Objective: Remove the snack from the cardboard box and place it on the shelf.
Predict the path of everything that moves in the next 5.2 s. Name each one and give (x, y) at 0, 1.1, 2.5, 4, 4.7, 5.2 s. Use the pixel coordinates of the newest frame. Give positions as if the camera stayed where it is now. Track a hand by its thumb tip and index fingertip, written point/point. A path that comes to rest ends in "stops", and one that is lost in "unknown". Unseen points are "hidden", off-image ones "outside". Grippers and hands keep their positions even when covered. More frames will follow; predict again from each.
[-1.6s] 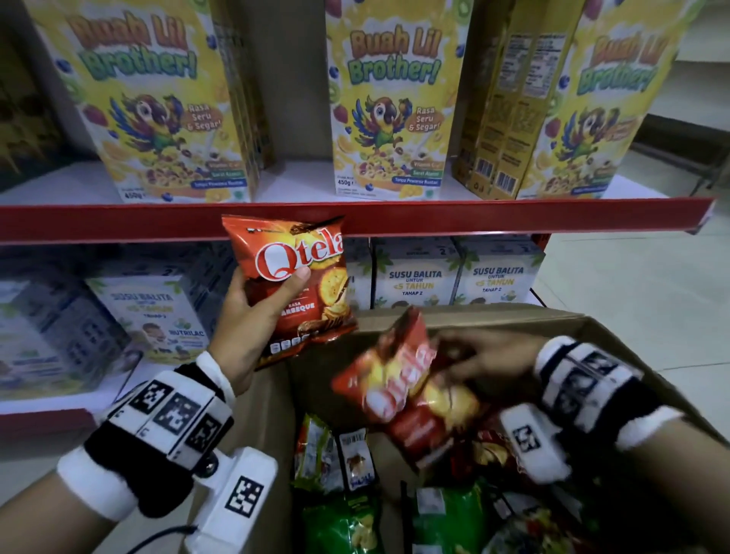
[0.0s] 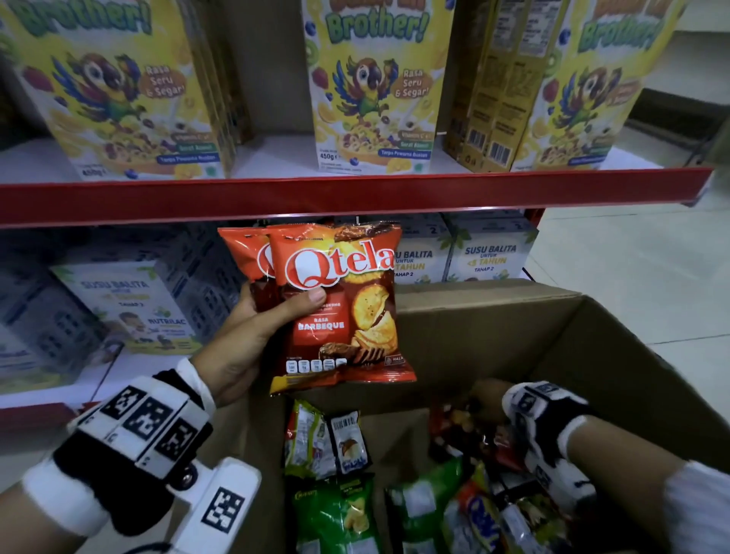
red Qtela chip bag: (255, 270) (243, 270) (259, 253) outside hidden hidden
red Qtela chip bag: (340, 304) (319, 301) (324, 311) outside hidden hidden
red Qtela chip bag: (465, 434) (414, 260) (460, 289) outside hidden hidden
left hand: (332, 301)/(307, 266) (331, 283)/(309, 256) (341, 306)/(302, 242) outside unknown
right hand: (468, 414)/(461, 406) (438, 262)/(433, 197) (536, 277)/(497, 231) outside unknown

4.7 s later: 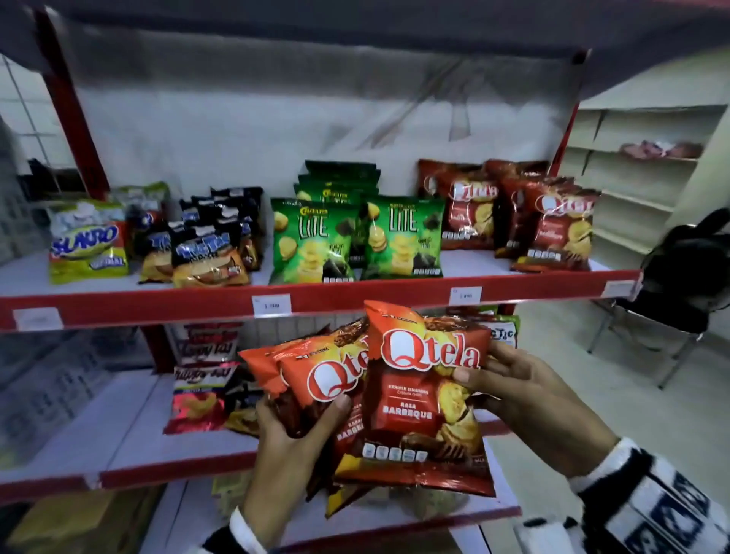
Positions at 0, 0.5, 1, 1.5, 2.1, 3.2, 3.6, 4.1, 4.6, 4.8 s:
red Qtela chip bag: (271, 377) (253, 275) (311, 192) (358, 183) (507, 184) (504, 214) stops
red Qtela chip bag: (328, 388) (352, 326) (400, 235) (434, 225) (623, 181) (589, 216) (581, 214) stops
red Qtela chip bag: (422, 400) (551, 212) (472, 200) (480, 209) hidden (454, 194) stops
green Chitato Lite bag: (404, 238) (404, 238) (404, 238) (404, 238) (404, 238) (404, 238) (404, 238) (403, 231) (419, 167) (405, 165)
green Chitato Lite bag: (314, 241) (314, 241) (314, 241) (314, 241) (314, 241) (314, 241) (314, 241) (319, 228) (329, 207) (328, 209)
left hand: (341, 406)/(294, 362) (322, 320)/(283, 272) (384, 226)/(328, 194) (433, 226)/(366, 189) (517, 181)/(475, 158) (501, 226)/(457, 194) (457, 221)/(435, 196) (349, 237)/(272, 202) (364, 207)/(267, 175) (365, 208)/(267, 177)
right hand: (461, 381)/(445, 342) (596, 216)/(590, 192) (495, 182)/(516, 167) (504, 141)/(525, 132) (625, 189)/(678, 99) (580, 217)/(632, 154) (580, 181)/(616, 144) (396, 244)/(439, 210) (416, 176)/(452, 134) (412, 172)/(442, 133)

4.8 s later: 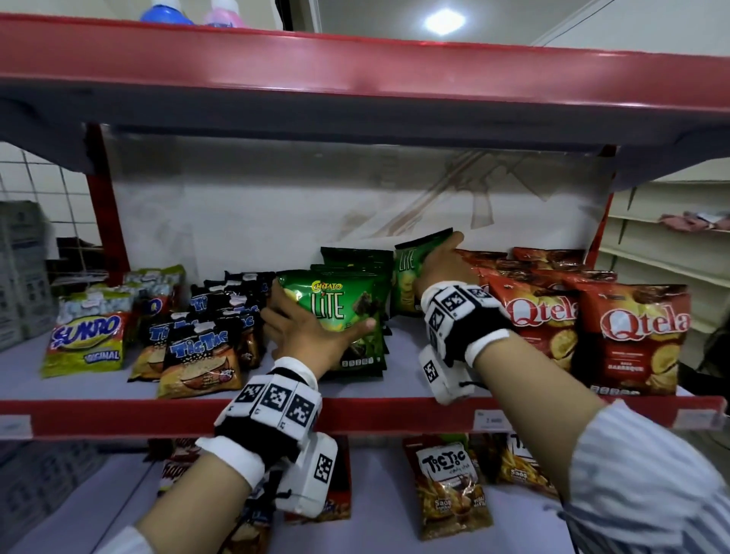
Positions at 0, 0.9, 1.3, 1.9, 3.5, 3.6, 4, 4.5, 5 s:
green Chitato Lite bag: (417, 272) (401, 295) (394, 305) (402, 301) (399, 312) (399, 312) hidden hidden hidden
green Chitato Lite bag: (332, 320) (312, 335) (313, 339) (320, 323) (321, 325) (321, 325) hidden hidden hidden
left hand: (372, 320)/(274, 282) (349, 332)/(254, 291) (350, 336)/(262, 296) (354, 319)/(264, 288) (381, 485)/(376, 476) (395, 544)/(386, 522) outside outside outside

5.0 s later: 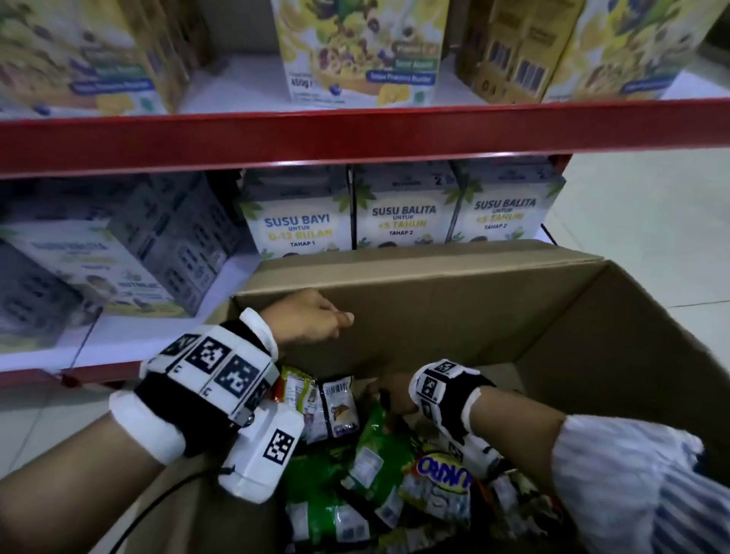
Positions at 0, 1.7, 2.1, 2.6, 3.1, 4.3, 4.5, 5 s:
green Chitato Lite bag: (379, 459) (334, 282) (290, 271) (297, 315) (154, 330) (11, 304) outside outside
green Chitato Lite bag: hidden (481, 411) (488, 308) (362, 155) (334, 231) (222, 266) (181, 266) (155, 267)
left hand: (351, 310)/(344, 328) (334, 243)/(304, 223) (305, 228)/(287, 206) (273, 188)/(323, 188) (316, 241)/(297, 184) (175, 282)/(163, 197) (140, 284)/(129, 209) (132, 286)/(123, 218)
right hand: (371, 435)/(378, 403) (478, 398)/(471, 379) (522, 249)/(499, 240) (435, 251)/(379, 177) (456, 218)/(514, 95) (360, 420)/(347, 379) (336, 443)/(336, 417) (337, 477)/(354, 460)

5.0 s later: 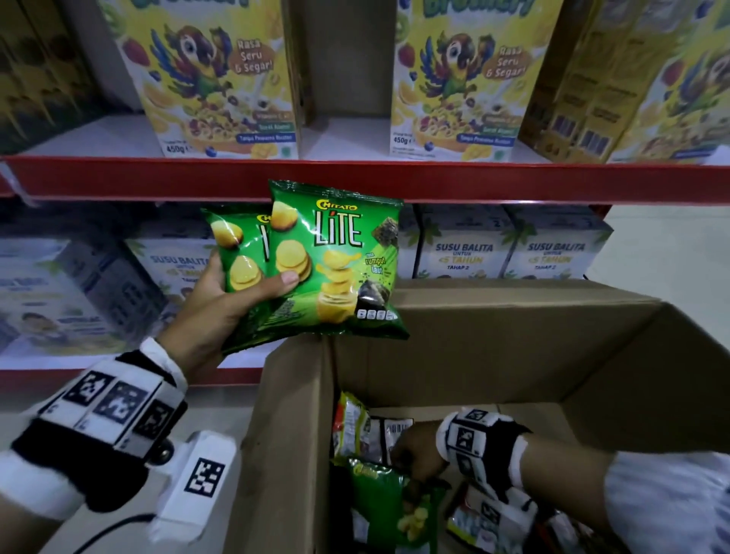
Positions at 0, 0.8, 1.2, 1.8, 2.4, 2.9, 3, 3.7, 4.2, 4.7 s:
green Chitato Lite bag: (243, 272) (372, 263) (384, 256) (365, 235) (321, 141) outside hidden hidden hidden hidden
green Chitato Lite bag: (334, 260) (463, 241) (440, 240) (452, 200) (421, 88) outside hidden hidden hidden hidden
green Chitato Lite bag: (394, 506) (654, 142) (597, 235) (651, 206) outside hidden hidden hidden hidden hidden
left hand: (287, 281)/(273, 231) (446, 273)/(380, 223) (454, 279)/(400, 218) (433, 241)/(372, 181) (415, 134)/(313, 97) outside unknown
right hand: (407, 491)/(422, 475) (598, 218)/(634, 133) (579, 233)/(581, 143) (675, 159)/(639, 146) outside unknown

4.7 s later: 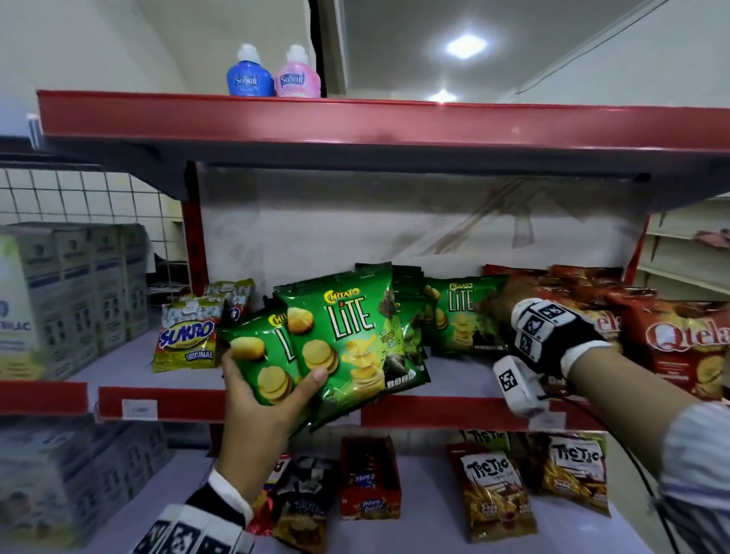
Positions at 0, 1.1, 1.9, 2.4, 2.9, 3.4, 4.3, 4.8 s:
green Chitato Lite bag: (262, 363) (348, 343) (368, 351) (467, 322) (459, 347) (459, 358) hidden hidden
green Chitato Lite bag: (351, 340) (481, 308) (463, 332) (464, 316) (466, 301) (466, 301) hidden hidden
green Chitato Lite bag: (465, 314) hidden (458, 285) (458, 285) (458, 285) (458, 285) hidden hidden
left hand: (319, 384)/(268, 341) (371, 350)/(332, 323) (374, 356)/(342, 326) (419, 363)/(375, 324) (385, 391)/(351, 351) (390, 426)/(391, 414) outside outside
right hand: (474, 303)/(497, 297) (486, 331)/(513, 298) (471, 325)/(497, 326) (492, 343)/(504, 312) (472, 367)/(501, 347) (481, 371)/(486, 367) outside outside

